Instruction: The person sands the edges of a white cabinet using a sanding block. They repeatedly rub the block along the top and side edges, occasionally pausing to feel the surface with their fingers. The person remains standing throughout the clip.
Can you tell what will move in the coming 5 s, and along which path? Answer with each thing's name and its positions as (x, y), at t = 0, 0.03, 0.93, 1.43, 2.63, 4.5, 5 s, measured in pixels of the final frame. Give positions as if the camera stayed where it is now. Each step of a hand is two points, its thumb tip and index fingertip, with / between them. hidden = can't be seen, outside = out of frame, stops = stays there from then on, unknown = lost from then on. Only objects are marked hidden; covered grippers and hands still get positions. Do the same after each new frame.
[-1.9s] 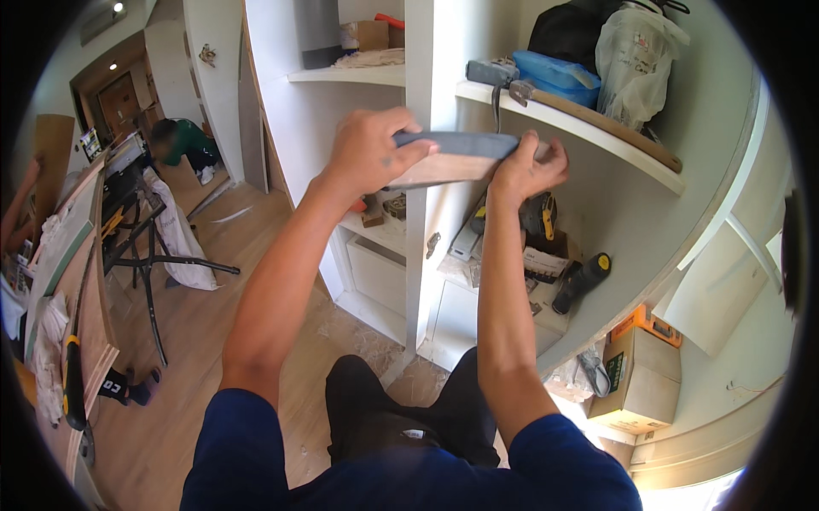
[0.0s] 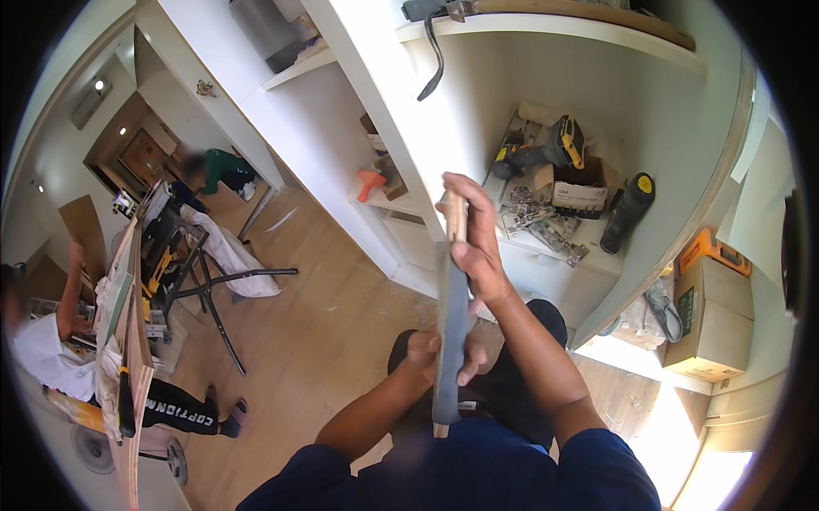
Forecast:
wooden sanding block wrapped in gray sandpaper: (452, 313) (444, 307) (341, 277) (339, 136) (370, 80) (375, 49) (382, 24)
left hand: (420, 339)/(477, 302) (414, 340)/(468, 297) (342, 296)/(340, 270) (380, 181)/(310, 142) (398, 132)/(373, 88) (403, 82)/(399, 35) (404, 64)/(403, 18)
right hand: (455, 242)/(455, 179) (452, 234)/(443, 173) (412, 150)/(422, 112) (420, 178)/(415, 127) (708, 134)/(738, 107) unknown

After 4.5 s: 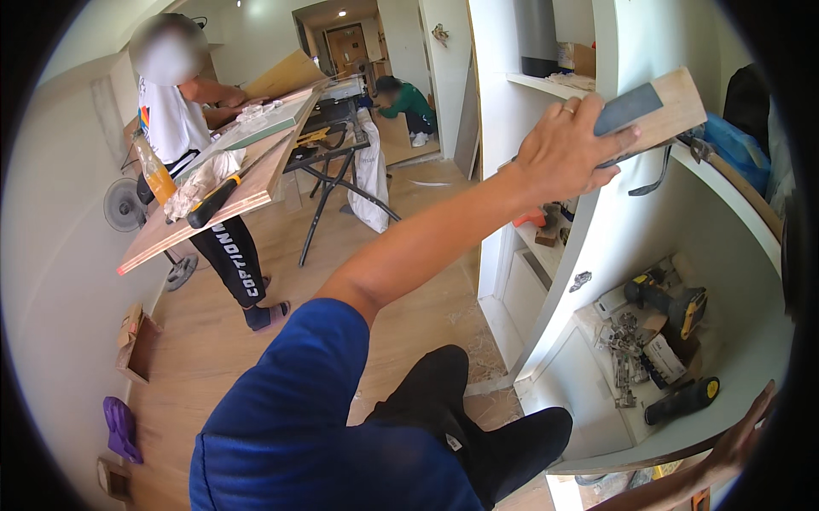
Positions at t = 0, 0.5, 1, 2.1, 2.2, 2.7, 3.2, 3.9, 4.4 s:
wooden sanding block wrapped in gray sandpaper: (614, 128) (630, 112) (656, 65) (616, 75) (579, 115) (592, 89) (581, 91) (587, 126) (588, 132)
left hand: (617, 169)/(638, 132) (625, 156)/(648, 121) (645, 123)/(659, 83) (619, 117)/(628, 67) (584, 160)/(592, 109) (589, 132)/(603, 85) (580, 138)/(595, 94) (580, 163)/(605, 125) (577, 162)/(602, 126)

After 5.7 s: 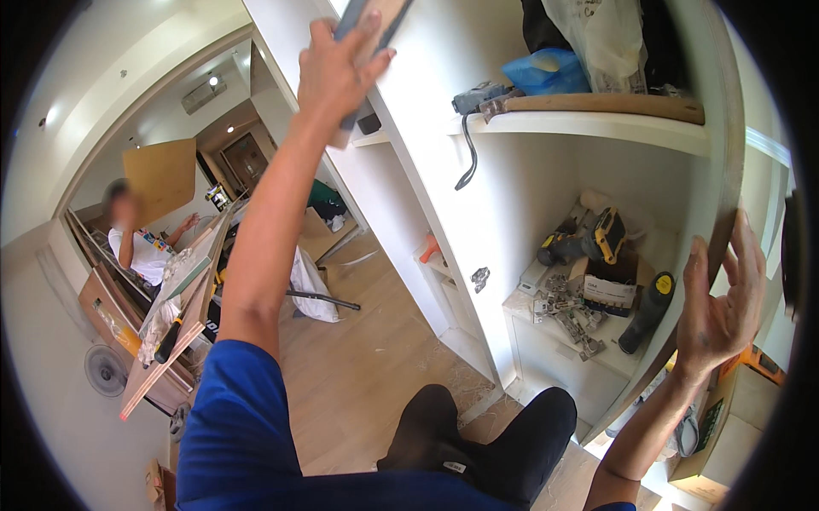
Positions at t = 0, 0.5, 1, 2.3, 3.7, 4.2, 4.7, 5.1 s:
wooden sanding block wrapped in gray sandpaper: (366, 38) (397, 106) (383, 95) (387, 125) (330, 40) (357, 326) (365, 383) (373, 384)
left hand: (392, 72)/(380, 32) (410, 146)/(413, 103) (393, 128)/(394, 88) (389, 160)/(393, 119) (360, 33)/(336, 2) (374, 335)/(353, 310) (372, 390)/(359, 371) (380, 392)/(370, 374)
right hand: (702, 245)/(730, 212) (710, 249)/(738, 215) (700, 244)/(731, 213) (697, 248)/(720, 215) (697, 253)/(732, 224) (453, 223)/(452, 171) (394, 80)/(390, 32) (397, 65)/(406, 24)

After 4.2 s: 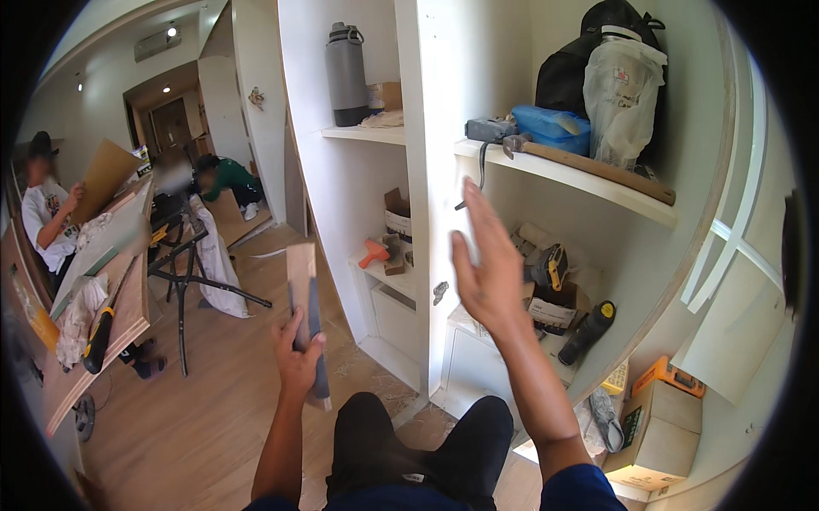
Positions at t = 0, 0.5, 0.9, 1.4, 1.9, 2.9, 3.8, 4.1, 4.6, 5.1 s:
wooden sanding block wrapped in gray sandpaper: (307, 327) (300, 388) (308, 390) (323, 374) (330, 372) (414, 317) (435, 306) (369, 324) (381, 344) (373, 347)
left hand: (326, 339)/(303, 310) (309, 396)/(294, 375) (317, 398)/(304, 378) (330, 385)/(319, 360) (341, 386)/(329, 360) (399, 345)/(411, 326) (427, 322)/(447, 314) (365, 350)/(378, 312) (357, 348)/(379, 337) (357, 370)/(364, 346)
right hand: (465, 237)/(478, 189) (423, 80)/(446, 35) (431, 67)/(461, 34) (432, 275)/(453, 243) (435, 340)/(435, 315) (488, 403)/(486, 396) (462, 316)/(450, 294) (465, 354)/(490, 317) (360, 373)/(381, 328) (362, 376)/(380, 335)

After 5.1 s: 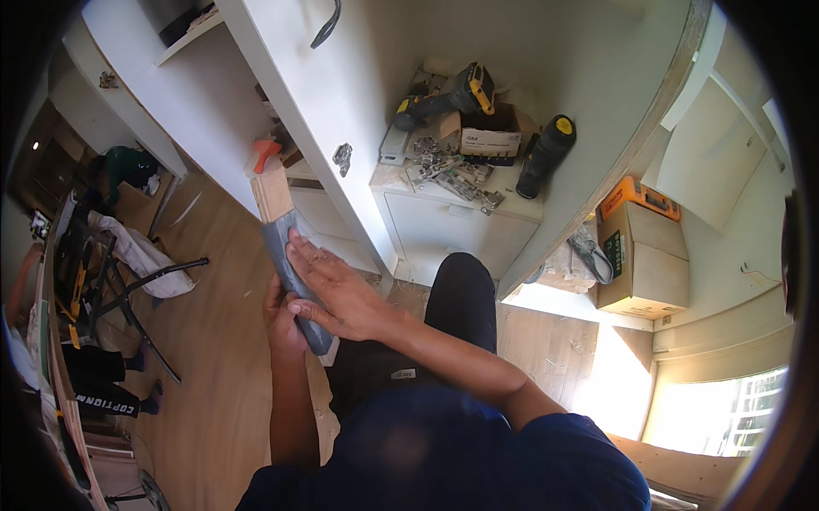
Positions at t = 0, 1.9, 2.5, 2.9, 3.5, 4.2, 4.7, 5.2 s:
wooden sanding block wrapped in gray sandpaper: (293, 262) (363, 292) (341, 288) (338, 265) (335, 274) (373, 260) (370, 237) (353, 220)
left hand: (292, 295)/(288, 263) (321, 326)/(339, 284) (297, 294)/(348, 259) (292, 275)/(317, 227) (310, 247)/(312, 229) (362, 229)/(352, 219) (352, 203)/(342, 197) (339, 180)/(343, 177)
right hand: (294, 305)/(290, 246) (393, 299)/(384, 307) (385, 271)/(348, 303) (378, 261)/(357, 282) (257, 71)/(241, 25) unknown

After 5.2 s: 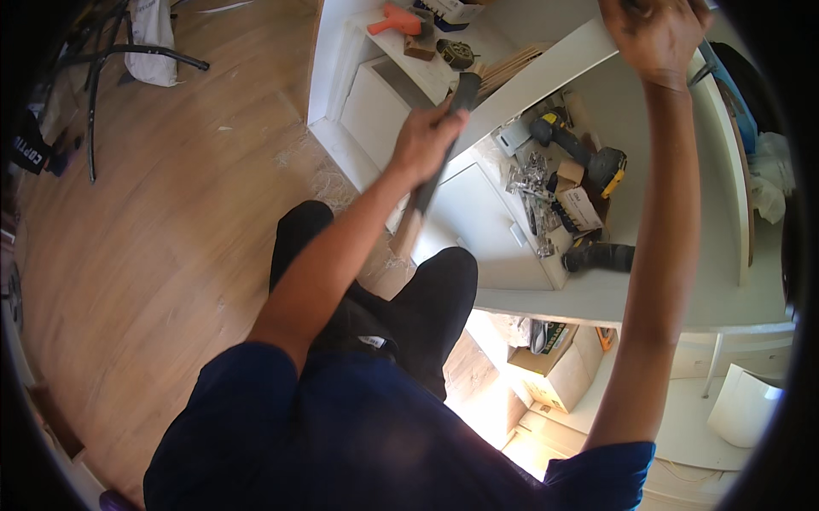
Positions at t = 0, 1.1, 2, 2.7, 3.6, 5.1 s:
wooden sanding block wrapped in gray sandpaper: (435, 160) (407, 214) (413, 209) (430, 195) (446, 156) (417, 118)
left hand: (464, 120)/(458, 116) (429, 169)/(424, 183) (433, 176)/(428, 175) (456, 184)/(445, 150) (475, 121)/(470, 96) (408, 67)/(441, 88)
right hand: outside/(634, 3) (523, 53)/(524, 47) (566, 56)/(561, 60) (546, 51)/(529, 35) (543, 59)/(523, 19) (533, 57)/(524, 18)

